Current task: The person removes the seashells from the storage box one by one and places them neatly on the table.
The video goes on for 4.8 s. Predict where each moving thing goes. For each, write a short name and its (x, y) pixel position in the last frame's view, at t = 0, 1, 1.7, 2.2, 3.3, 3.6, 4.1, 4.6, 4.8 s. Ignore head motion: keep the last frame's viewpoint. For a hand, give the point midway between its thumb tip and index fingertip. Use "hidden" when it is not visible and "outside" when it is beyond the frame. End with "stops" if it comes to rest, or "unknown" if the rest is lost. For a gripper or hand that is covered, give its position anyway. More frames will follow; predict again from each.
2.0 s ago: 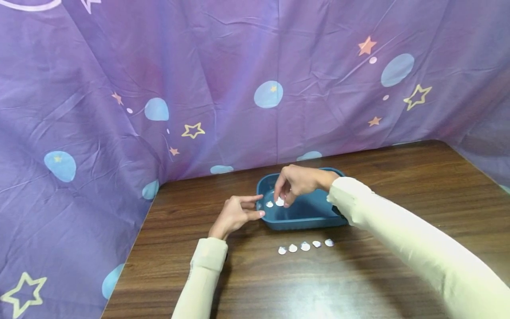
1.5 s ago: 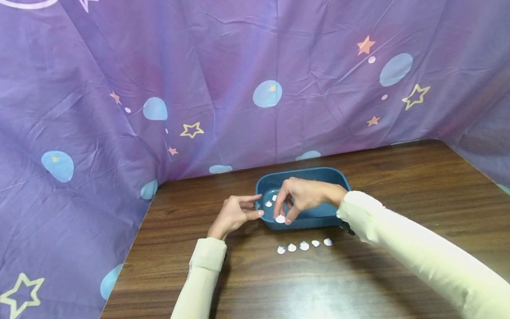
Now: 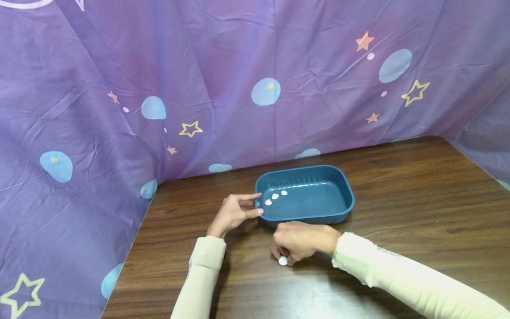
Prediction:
right hand: (293, 260) (291, 260) (283, 233) (279, 214) (289, 192) stops

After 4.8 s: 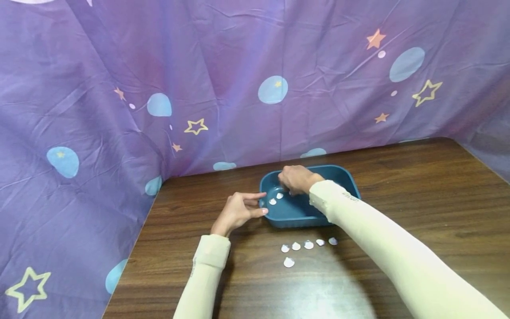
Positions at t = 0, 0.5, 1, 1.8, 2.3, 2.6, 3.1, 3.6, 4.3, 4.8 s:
small purple-white seashell: hidden hidden (289, 193) (287, 194) (288, 202) (292, 212) (296, 225) (301, 241) (311, 288) (315, 303)
right hand: (296, 191) (297, 190) (296, 191) (293, 193) (294, 202) (297, 210) (302, 223) (306, 240) (310, 254) (318, 292)

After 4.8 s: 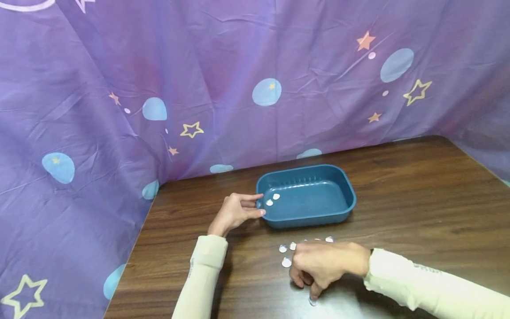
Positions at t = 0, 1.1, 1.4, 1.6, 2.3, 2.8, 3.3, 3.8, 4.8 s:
small purple-white seashell: (312, 301) (303, 266) (300, 258) stops
right hand: (315, 290) (309, 262) (306, 255) (306, 257) (304, 252) (297, 239) (283, 213) (287, 192) (282, 195)

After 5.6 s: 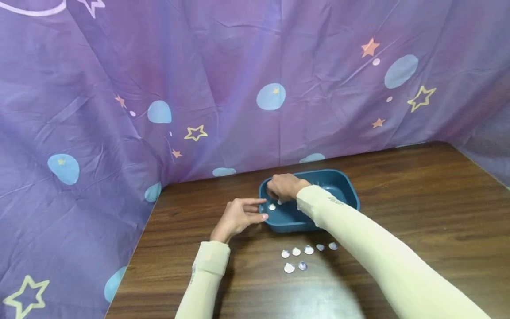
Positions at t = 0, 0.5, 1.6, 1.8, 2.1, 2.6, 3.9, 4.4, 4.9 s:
white seashell with dark tip: (279, 202) (283, 199) (288, 204) (287, 209) (288, 219) (299, 239) (317, 265) stops
right hand: (286, 200) (290, 198) (297, 204) (296, 208) (297, 218) (306, 238) (323, 264) (323, 263) (318, 260)

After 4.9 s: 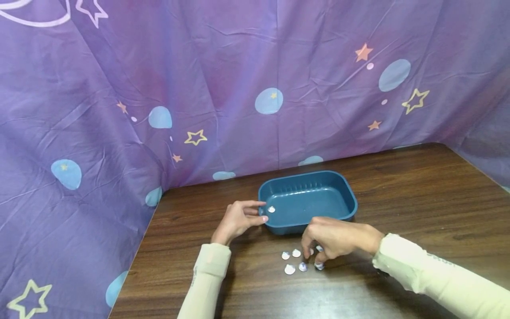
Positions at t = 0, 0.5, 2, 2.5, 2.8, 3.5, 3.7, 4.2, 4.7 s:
right hand: (317, 261) (302, 242) (295, 206) (285, 207) (280, 206) (276, 205) (276, 203) (279, 208) (281, 207)

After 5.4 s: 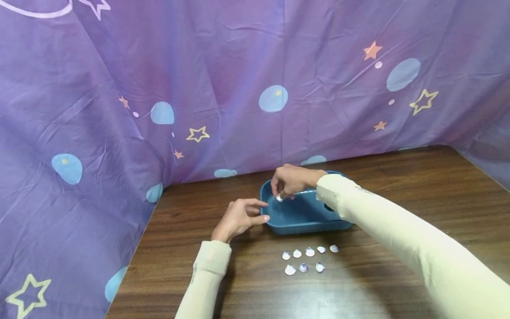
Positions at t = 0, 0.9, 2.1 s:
small cream-white seashell: (280, 198) (300, 227) (336, 259)
right hand: (287, 198) (303, 223) (339, 254)

